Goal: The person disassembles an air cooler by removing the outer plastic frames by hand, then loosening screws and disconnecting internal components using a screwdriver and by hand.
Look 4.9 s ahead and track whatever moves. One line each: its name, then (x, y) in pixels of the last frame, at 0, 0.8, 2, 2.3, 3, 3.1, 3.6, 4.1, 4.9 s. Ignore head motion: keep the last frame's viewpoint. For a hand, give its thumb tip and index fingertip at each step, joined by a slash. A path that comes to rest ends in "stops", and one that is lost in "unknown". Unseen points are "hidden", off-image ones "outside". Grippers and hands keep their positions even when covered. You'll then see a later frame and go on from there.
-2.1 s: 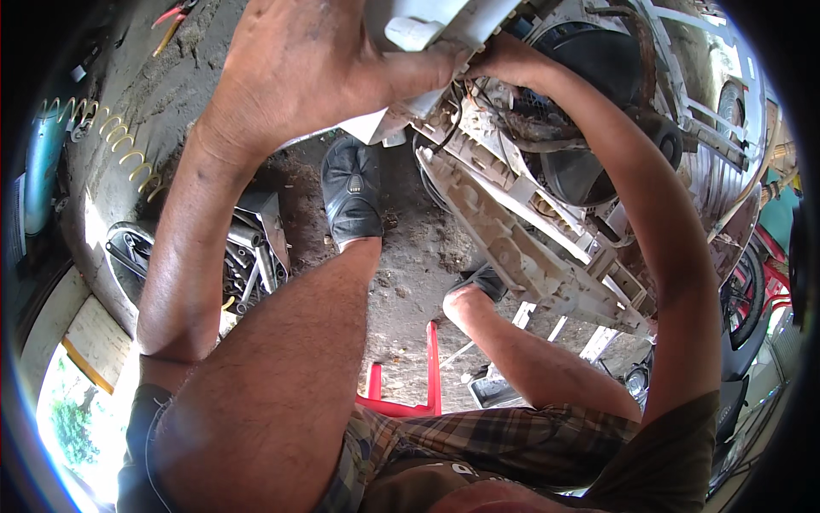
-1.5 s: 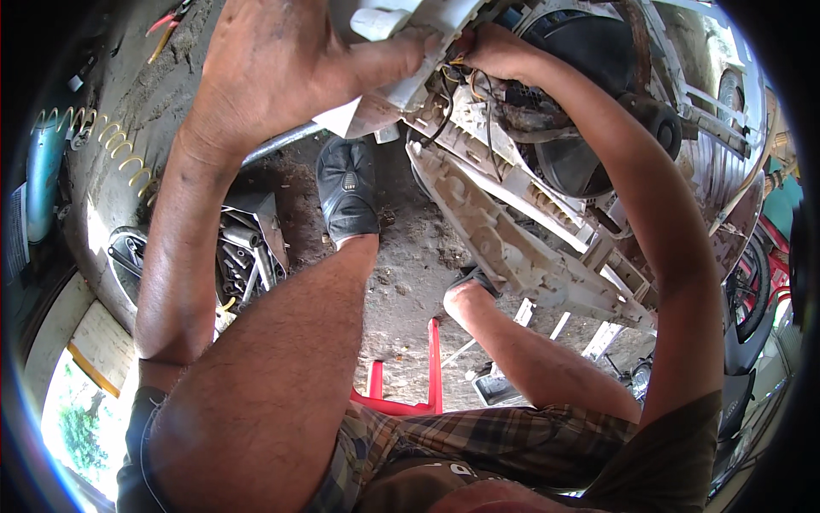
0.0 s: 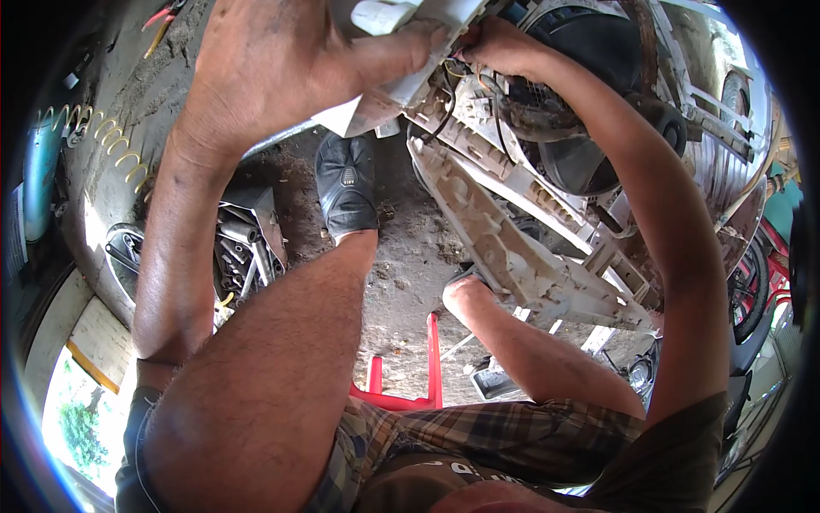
red-handled screwdriver: (470, 37) hidden hidden hidden hidden hidden outside (541, 1) (524, 4)
left hand: (419, 39)/outside (430, 38)/outside (418, 44)/outside (428, 36)/outside (424, 43)/outside (420, 53)/outside (437, 44)/outside (419, 40)/outside (409, 45)/outside
right hand: (464, 60)/(466, 56) (478, 46)/(480, 38) (471, 51)/(477, 39) (477, 53)/(476, 40) (486, 42)/(480, 32) (485, 30)/(485, 21) (543, 2)/(556, 5) (534, 19)/(542, 18) (528, 17)/(526, 8)

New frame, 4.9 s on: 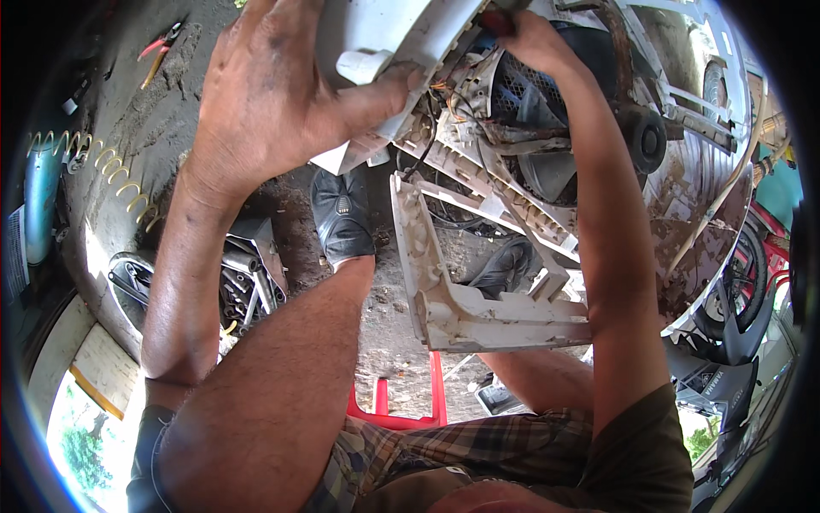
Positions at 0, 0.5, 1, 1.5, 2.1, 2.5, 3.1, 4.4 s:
red-handled screwdriver: (497, 23) (497, 23) (542, 8) (531, 2) (538, 1) (507, 10) (485, 18) (484, 20)
left hand: (384, 83)/outside (396, 90)/outside (392, 99)/outside (385, 85)/outside (376, 78)/outside (386, 79)/outside (382, 82)/outside (387, 78)/outside
right hand: (501, 36)/(500, 27) (496, 35)/(500, 21) (527, 11)/(538, 13) (522, 10)/(529, 19) (522, 6)/(530, 14) (487, 30)/(507, 35) (482, 43)/(501, 47) (483, 45)/(498, 46)

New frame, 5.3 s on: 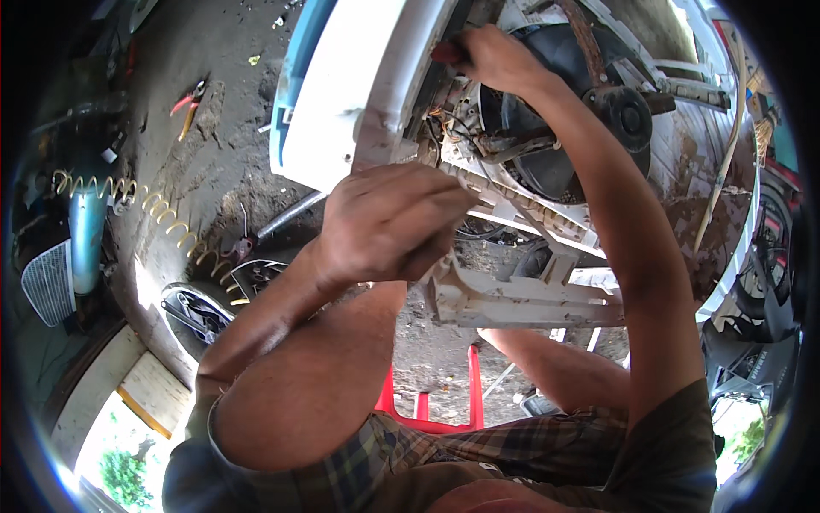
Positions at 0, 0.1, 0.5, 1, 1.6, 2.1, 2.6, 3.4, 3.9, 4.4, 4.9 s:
red-handled screwdriver: (447, 54) (451, 60) (536, 252) (533, 292) (508, 305) (507, 301) (504, 308) (504, 312) (517, 289) (532, 211) (525, 183)
dirty white plastic frame: (525, 285) (525, 285) (525, 285) (507, 293) (503, 292) (502, 293) (501, 289) (506, 293) stops
bundle of thin electrical wires: (446, 126) (446, 126) (446, 126) (442, 135) (440, 134) (443, 134) (442, 133) (443, 135) (442, 139) (444, 142) (457, 151)
left hand: (453, 215)/(467, 196) (470, 228)/(484, 196) (460, 179)/(468, 166) (463, 148)/(469, 147) (454, 140)/(464, 141) (438, 142)/(459, 141) (451, 143)/(461, 134) (453, 157)/(460, 146) (448, 162)/(461, 152) (455, 165)/(459, 155) (471, 163)/(465, 147)
right hand: (458, 66)/(454, 49) (469, 72)/(462, 51) (534, 258)/(523, 225) (535, 299)/(527, 253) (518, 313)/(508, 265) (509, 311)/(513, 265) (510, 318)/(513, 269) (520, 316)/(510, 268) (525, 305)/(514, 255) (528, 220)/(527, 194) (504, 203)/(513, 187)

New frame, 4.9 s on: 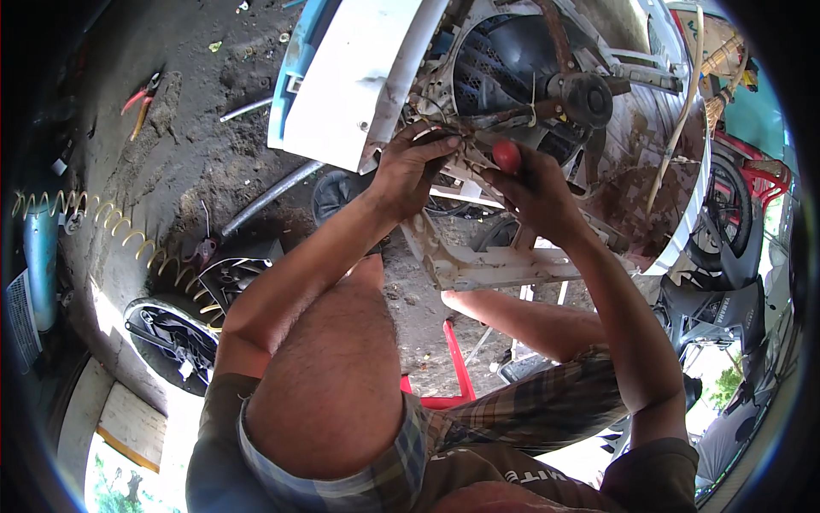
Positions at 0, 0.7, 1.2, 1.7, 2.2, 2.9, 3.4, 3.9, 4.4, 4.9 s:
red-handled screwdriver: (507, 158) (490, 121) (496, 116) (505, 108) (509, 102) (510, 104) (490, 124) (491, 122) (485, 123) (480, 122)
bundle of thin electrical wires: (446, 128) (455, 128) (454, 124) (461, 127) (462, 122) (462, 124) (443, 129) (427, 125) stops
left hand: (452, 141)/(443, 126) (451, 136)/(442, 122) (448, 132)/(440, 122) (455, 135)/(450, 126) (447, 124)/(451, 126) (452, 130)/(456, 126) (439, 129)/(450, 129) (438, 145)/(451, 135) (448, 164)/(444, 134) (440, 171)/(427, 151)
right hand: (490, 175)/(495, 161) (475, 139)/(483, 138) (472, 132)/(477, 144) (481, 119)/(487, 136) (487, 110)/(492, 120) (488, 115)/(493, 125) (467, 146)/(474, 143) (463, 142)/(477, 145) (462, 145)/(476, 147) (458, 144)/(468, 140)

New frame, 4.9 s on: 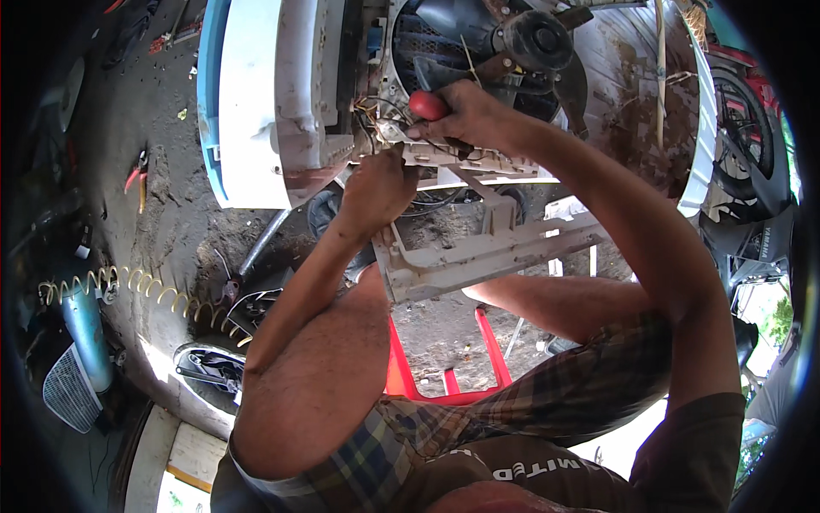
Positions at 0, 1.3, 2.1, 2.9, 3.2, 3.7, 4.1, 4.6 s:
red-handled screwdriver: (429, 106) (417, 198) (427, 156) (436, 159) stops
left hand: (413, 166)/(397, 149) (222, 221)/(180, 178) (292, 167)/(184, 126) (281, 171)/(184, 119) (285, 171)/(188, 121) (289, 175)/(191, 117) (291, 173)/(189, 113) (287, 179)/(196, 115)
right hand: (411, 136)/(426, 128) (431, 207)/(434, 198) (450, 162)/(448, 150) (451, 166)/(460, 159) (448, 166)/(458, 157) (433, 159)/(454, 154) (436, 158)/(457, 155) (439, 161)/(455, 153)

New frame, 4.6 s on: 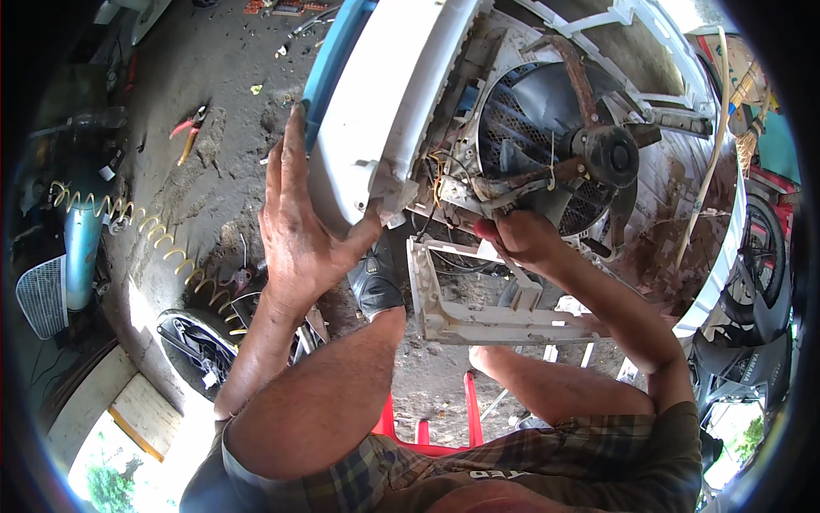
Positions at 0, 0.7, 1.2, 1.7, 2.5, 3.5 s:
red-handled screwdriver: (486, 230) (494, 233) (489, 238) (507, 231) (538, 275) (502, 273)
dirty white plastic frame: (512, 300) (512, 300) (512, 300) (512, 300) (523, 315) (513, 323)
left hand: (360, 212)/(296, 111) (367, 207)/(296, 110) (384, 208)/(297, 114) (379, 208)/(301, 115) (367, 201)/(294, 115) (352, 191)/(284, 112)
right hand: (485, 233)/(501, 229) (497, 245)/(509, 231) (499, 245)/(503, 223) (503, 241)/(517, 239) (542, 294)/(544, 283) (524, 300)/(516, 293)

